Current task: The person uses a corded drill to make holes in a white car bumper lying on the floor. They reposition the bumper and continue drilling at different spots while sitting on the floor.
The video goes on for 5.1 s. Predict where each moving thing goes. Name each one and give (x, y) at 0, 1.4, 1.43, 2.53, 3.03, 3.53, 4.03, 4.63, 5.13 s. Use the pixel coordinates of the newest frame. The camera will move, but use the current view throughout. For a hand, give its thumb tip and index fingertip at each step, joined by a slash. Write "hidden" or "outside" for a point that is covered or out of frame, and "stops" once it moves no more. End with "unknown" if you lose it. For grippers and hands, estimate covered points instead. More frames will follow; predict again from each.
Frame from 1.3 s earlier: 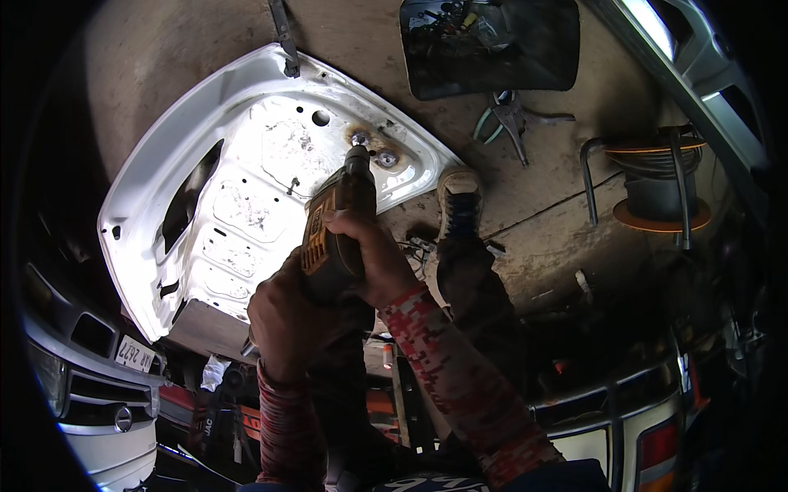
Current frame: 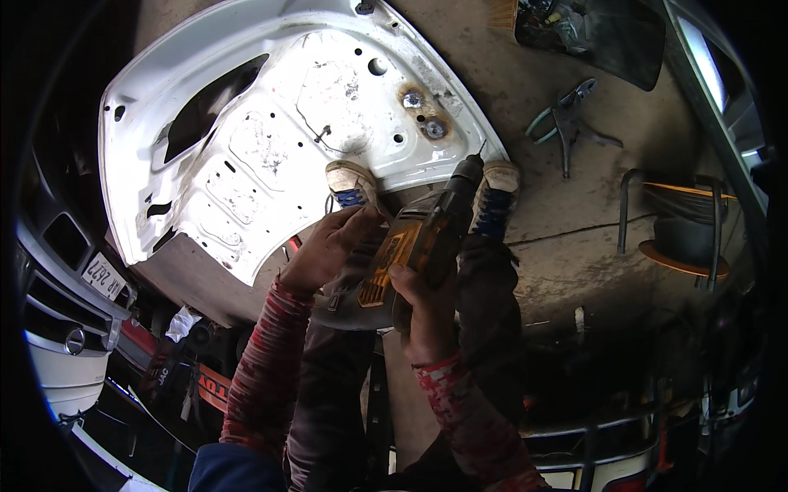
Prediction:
yellow and grey corded drill: (421, 244) (335, 160) (335, 159) (313, 168) (323, 138) (337, 242) (375, 269) (432, 246) (415, 227)
left hand: (370, 217)/(380, 224) (344, 184)/(339, 133) (342, 182)/(337, 132) (322, 190)/(308, 143) (330, 159)/(314, 112) (350, 267)/(330, 217) (343, 335)/(324, 292) (389, 325)/(387, 285) (367, 311)/(368, 267)
right hand: (389, 268)/(414, 235) (328, 307)/(354, 255) (327, 306)/(353, 255) (314, 297)/(330, 249) (318, 300)/(335, 251) (338, 272)/(364, 253) (374, 249)/(365, 250) (413, 274)/(459, 227) (389, 258)/(448, 220)

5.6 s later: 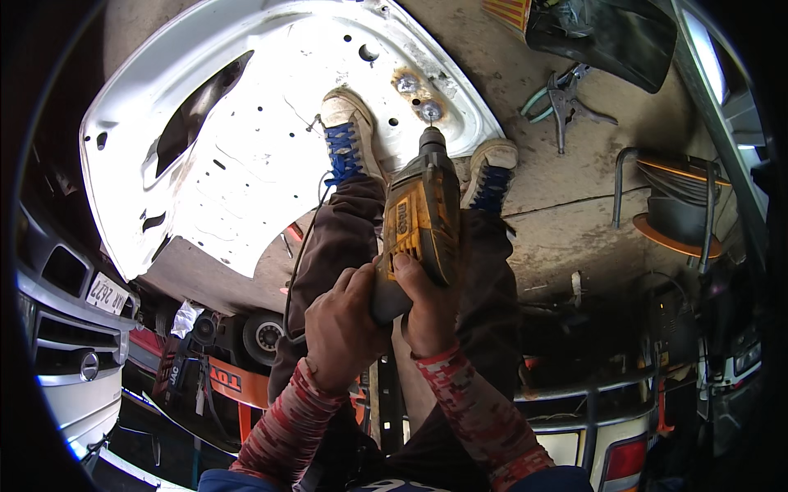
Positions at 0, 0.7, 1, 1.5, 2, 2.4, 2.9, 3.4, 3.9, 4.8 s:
left hand: (379, 305)/(377, 266) (378, 302)/(374, 262) (378, 303)/(374, 262) (380, 304)/(374, 263) (380, 305)/(374, 262) (384, 305)/(376, 264) (385, 309)/(377, 266) (387, 307)/(378, 264) (388, 307)/(378, 263) (402, 305)/(379, 284)
right hand: (396, 258)/(445, 212) (393, 254)/(444, 207) (393, 253)/(446, 205) (390, 253)/(442, 204) (390, 251)/(442, 202) (391, 251)/(445, 201) (393, 253)/(448, 205) (394, 252)/(449, 202) (393, 252)/(452, 203) (405, 244)/(454, 198)

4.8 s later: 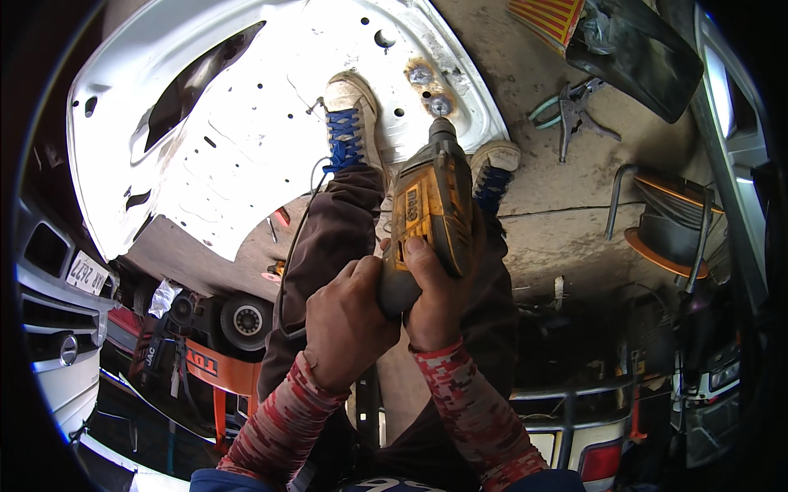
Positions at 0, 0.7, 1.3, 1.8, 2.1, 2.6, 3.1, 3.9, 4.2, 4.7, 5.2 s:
yellow and grey corded drill: (430, 209) (429, 208) (415, 211) (404, 221) (405, 216) (409, 208) (409, 206) stops
left hand: (399, 304)/(377, 281) (399, 303)/(373, 281) (374, 313)/(369, 264) (362, 305)/(355, 222) (367, 285)/(358, 211) (363, 272)/(370, 192) (370, 271)/(370, 192) (376, 273)/(366, 198) (375, 273)/(367, 199) (379, 270)/(368, 194) (378, 268)/(372, 192)
right hand: (410, 243)/(461, 198) (408, 241)/(463, 194) (458, 234)/(468, 190) (436, 168)/(400, 180) (435, 166)/(403, 174) (436, 161)/(406, 165) (438, 161)/(407, 165) (439, 161)/(409, 163) (443, 160)/(409, 164) (419, 172)/(408, 166) (419, 173)/(406, 169)

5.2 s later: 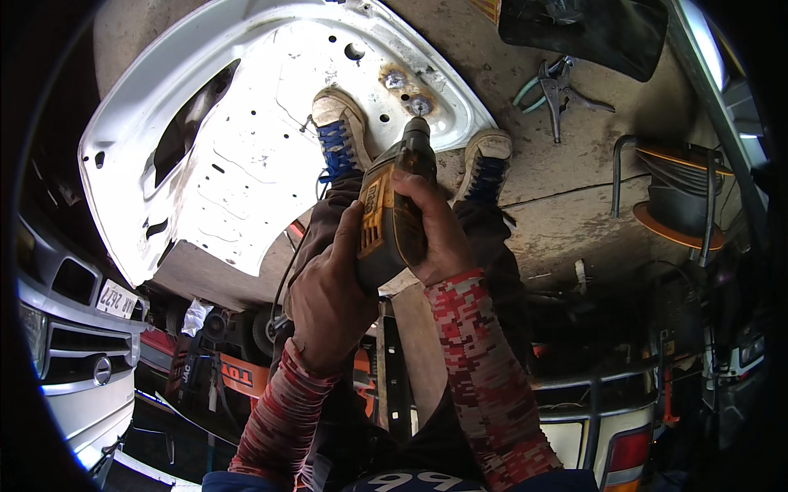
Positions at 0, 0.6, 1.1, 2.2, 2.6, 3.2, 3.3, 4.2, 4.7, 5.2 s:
yellow and grey corded drill: (392, 204) (395, 205) (401, 203) (401, 200) stops
left hand: (370, 269)/(354, 200) (369, 271)/(360, 202) (370, 269)/(365, 197) (373, 265)/(362, 197) (368, 267)/(362, 195) (368, 268)/(362, 195) (376, 269)/(361, 199) (375, 268)/(368, 200) (386, 264)/(365, 192) (384, 263)/(366, 194)
right hand: (395, 176)/(387, 173) (403, 177)/(390, 175) (411, 170)/(392, 173) (407, 173)/(392, 170) (405, 171)/(392, 169) (404, 168)/(390, 166) (404, 169)/(390, 165) (413, 168)/(396, 166) stops

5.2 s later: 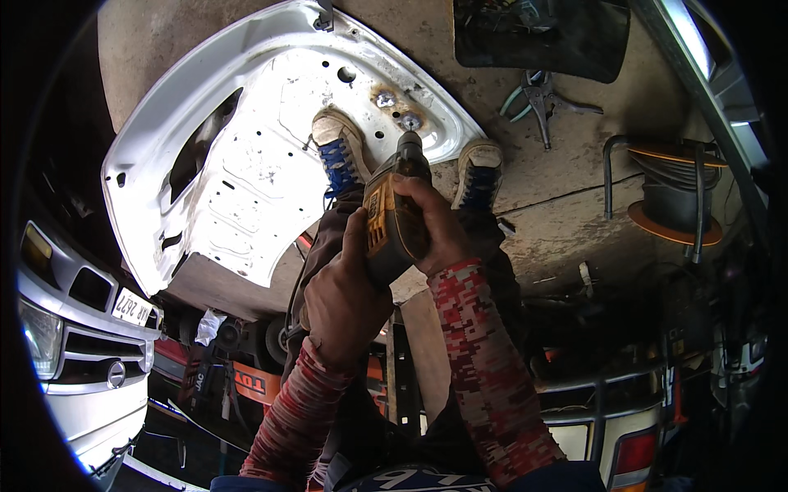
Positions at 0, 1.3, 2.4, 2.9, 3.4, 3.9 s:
yellow and grey corded drill: (394, 208) (376, 224) (367, 211) (366, 211) (373, 208) (375, 207)
left hand: (377, 270)/(358, 208) (352, 290)/(343, 226) (366, 272)/(337, 205) (362, 264)/(340, 198) stops
right hand: (397, 180)/(385, 179) (376, 198)/(378, 191) (372, 179)/(372, 174) (374, 178)/(370, 176) (383, 173)/(372, 172) (385, 174)/(375, 172)

